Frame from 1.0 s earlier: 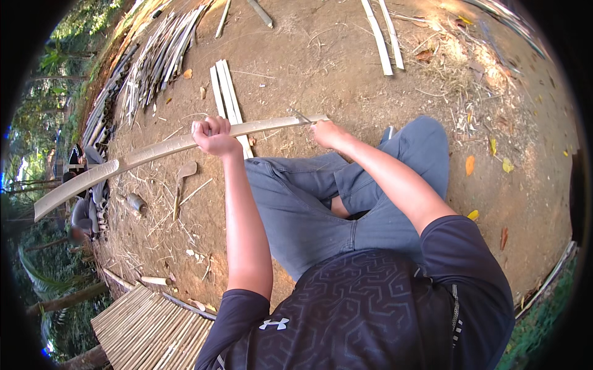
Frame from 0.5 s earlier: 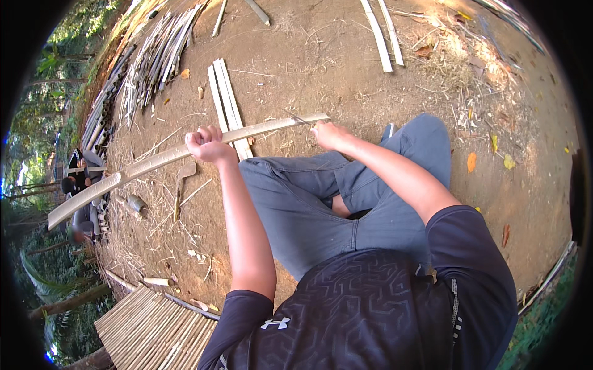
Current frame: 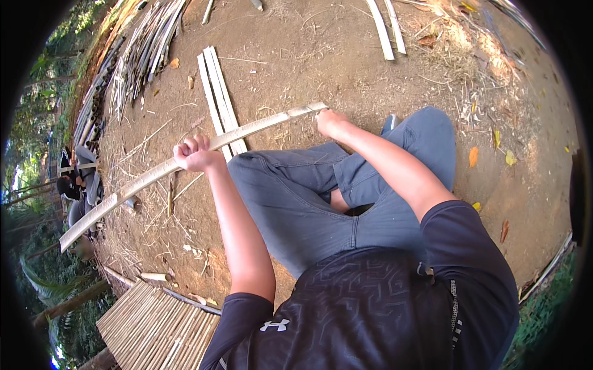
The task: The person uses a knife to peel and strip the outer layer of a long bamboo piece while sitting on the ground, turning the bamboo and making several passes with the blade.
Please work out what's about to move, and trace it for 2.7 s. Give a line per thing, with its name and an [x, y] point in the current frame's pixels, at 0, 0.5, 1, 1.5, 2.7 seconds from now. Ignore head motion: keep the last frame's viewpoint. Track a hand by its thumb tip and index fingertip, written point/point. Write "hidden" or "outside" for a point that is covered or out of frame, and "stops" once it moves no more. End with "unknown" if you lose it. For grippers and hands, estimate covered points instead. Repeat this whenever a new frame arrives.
long split bamboo strip: [178, 163] [174, 156] [177, 143] [162, 108] [154, 117]
small knife with yellow handle: [318, 112] [321, 108] [325, 106] [362, 86] [368, 77]
left hand: [177, 148]/[188, 156] [172, 142]/[184, 151] [174, 130]/[185, 138] [184, 88]/[195, 102] [169, 93]/[185, 102]
right hand: [314, 118]/[323, 119] [323, 117]/[326, 120] [326, 112]/[332, 116] [363, 96]/[371, 97] [373, 85]/[378, 88]

